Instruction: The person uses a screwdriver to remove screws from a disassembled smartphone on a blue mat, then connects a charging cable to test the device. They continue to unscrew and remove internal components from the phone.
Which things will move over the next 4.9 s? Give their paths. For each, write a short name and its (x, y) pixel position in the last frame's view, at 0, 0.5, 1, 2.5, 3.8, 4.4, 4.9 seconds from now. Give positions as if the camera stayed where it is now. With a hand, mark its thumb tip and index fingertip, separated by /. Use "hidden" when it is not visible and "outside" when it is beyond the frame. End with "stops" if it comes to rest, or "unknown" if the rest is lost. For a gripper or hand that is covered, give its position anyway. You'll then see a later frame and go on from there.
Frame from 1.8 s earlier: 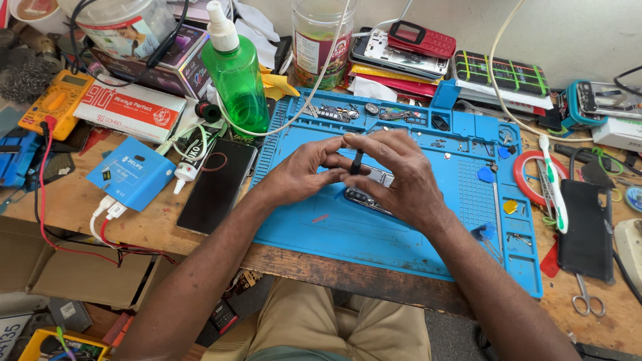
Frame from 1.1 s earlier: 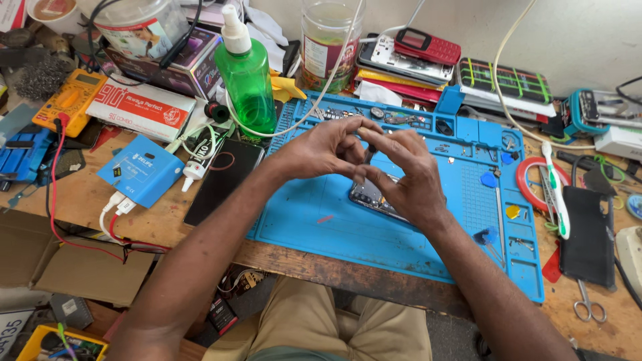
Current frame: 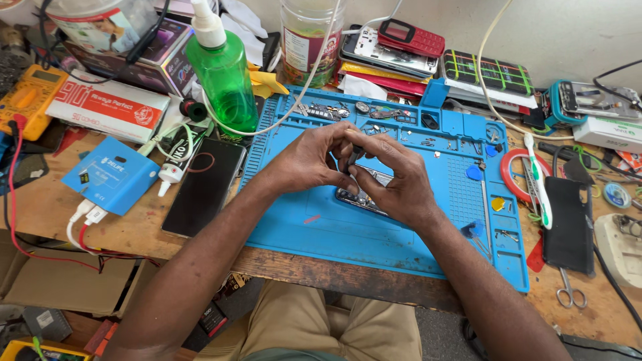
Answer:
left hand: (353, 191)/(363, 150) (351, 183)/(363, 152) (351, 194)/(359, 156) (326, 200)/(338, 167) (342, 189)/(354, 147) (330, 194)/(341, 173) (350, 185)/(359, 144)

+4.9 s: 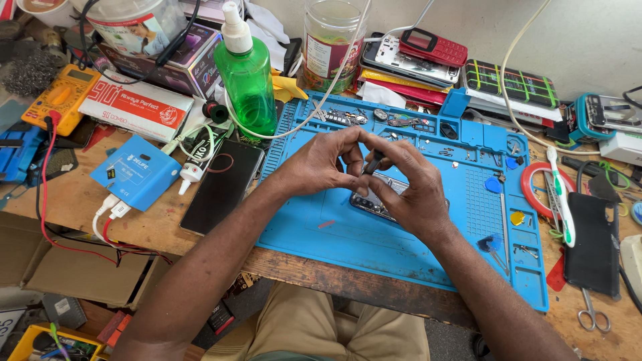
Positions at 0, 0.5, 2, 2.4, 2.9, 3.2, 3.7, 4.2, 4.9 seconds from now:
black precision screwdriver: (371, 166) (380, 159) (360, 179) (366, 173) (366, 175) (366, 177) (366, 175) (364, 177) (361, 175)
left hand: (366, 192)/(376, 151) (346, 193)/(356, 178) (340, 208)/(351, 176) (358, 197)/(381, 158) (363, 203)/(390, 152) (362, 205)/(388, 155) (362, 198)/(376, 165) (359, 201)/(367, 180) (356, 200)/(356, 175)
right hand: (362, 183)/(369, 136) (379, 173)/(396, 118) (357, 196)/(349, 155) (359, 192)/(362, 149) (362, 187)/(362, 148) (371, 184)/(364, 147) (363, 191)/(364, 148) (364, 188)/(361, 147) (361, 189)/(356, 142)

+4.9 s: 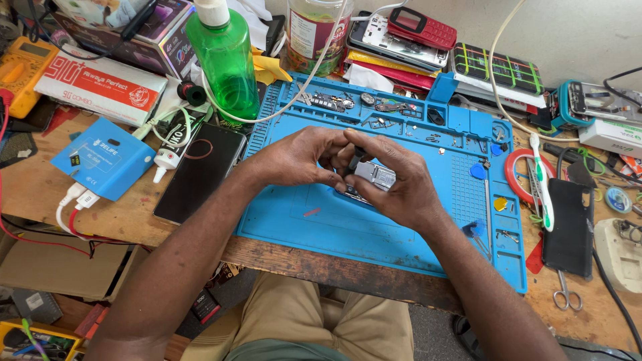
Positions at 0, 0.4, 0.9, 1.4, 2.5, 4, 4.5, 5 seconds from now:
black precision screwdriver: (352, 165) (351, 165) (370, 151) (359, 164) (357, 169) (363, 166) stops
left hand: (346, 191)/(346, 165) (329, 170)/(342, 156) (332, 188)/(330, 178) (316, 178)/(320, 161) (334, 183)/(359, 149) (354, 187)/(378, 148) (353, 189)/(367, 144) (356, 187)/(379, 141)
right hand: (352, 180)/(347, 131) (348, 183)/(348, 129) (367, 161)/(390, 107) (356, 175)/(355, 127) (349, 181)/(347, 141) (358, 179)/(355, 133) (357, 175)/(357, 124) (351, 185)/(353, 136)

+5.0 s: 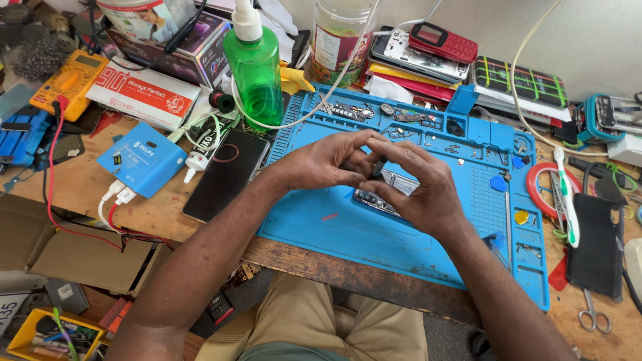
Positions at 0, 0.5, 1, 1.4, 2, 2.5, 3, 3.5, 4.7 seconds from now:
black precision screwdriver: (377, 168) (377, 169) (380, 173) (382, 173) (390, 157) (397, 160) (388, 172) (382, 177) (392, 176)
left hand: (373, 192)/(396, 149) (366, 203)/(389, 156) (371, 198)/(393, 158) (368, 198)/(385, 162) (353, 192)/(351, 182) (340, 181)/(348, 162) (353, 210)/(377, 162) (354, 209)/(379, 165) (386, 202)/(410, 167)
right hand: (368, 190)/(371, 143) (371, 183)/(371, 141) (375, 186)/(371, 145) (373, 186)/(372, 142) (381, 168)/(412, 108) (391, 161)/(405, 115) (376, 176)/(380, 136) (369, 185)/(372, 148) (386, 193)/(383, 151)

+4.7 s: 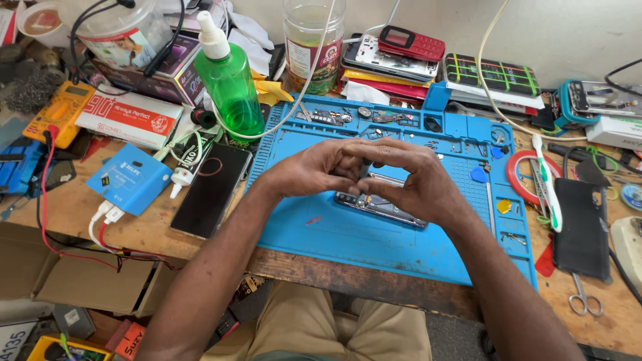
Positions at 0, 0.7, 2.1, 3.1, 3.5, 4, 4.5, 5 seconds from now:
black precision screwdriver: (363, 172) (365, 168) (368, 161) (362, 174) (363, 175) (387, 165) (412, 151) outside
left hand: (363, 198)/(385, 163) (367, 190)/(385, 146) (363, 181)/(378, 141) (353, 194)/(372, 159) (339, 180)/(363, 158) (353, 199)/(353, 191) (297, 174)/(304, 166) (336, 167)/(336, 150)
right hand: (360, 189)/(351, 148) (363, 185)/(351, 143) (369, 179)/(357, 141) (361, 187)/(350, 142) (357, 191)/(360, 141) (383, 178)/(413, 117) (403, 161)/(450, 103) (620, 199)/(629, 199)

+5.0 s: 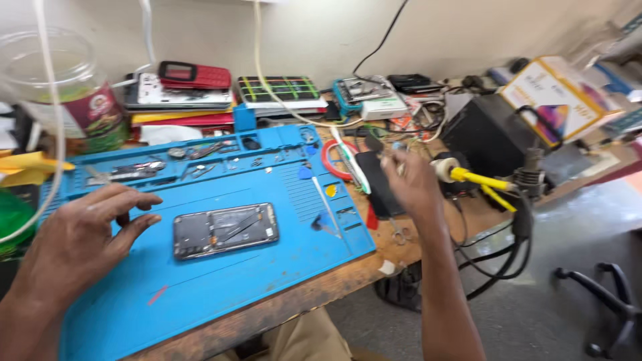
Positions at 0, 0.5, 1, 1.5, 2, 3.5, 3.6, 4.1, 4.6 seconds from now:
black precision screwdriver: (399, 165) (390, 176) (380, 188) (369, 202) hidden (233, 210) (220, 213) (210, 220) (195, 227)
black phone back cover: (377, 183) (385, 190) (384, 184) (303, 224) (290, 219) (337, 187) stops
left hand: (157, 220)/(151, 202) (166, 229)/(166, 204) (225, 229)/(227, 199) (270, 203)/(278, 206) (252, 191)/(266, 195) (184, 270)/(193, 212) (185, 271)/(195, 212) stops
right hand: (380, 157)/(385, 155) (374, 212)/(413, 177) (380, 216)/(422, 160) (339, 210)/(339, 190) (335, 223)/(333, 226) (234, 214)/(234, 175) (217, 224)/(212, 186) (207, 230)/(200, 191) (201, 241)/(172, 202)

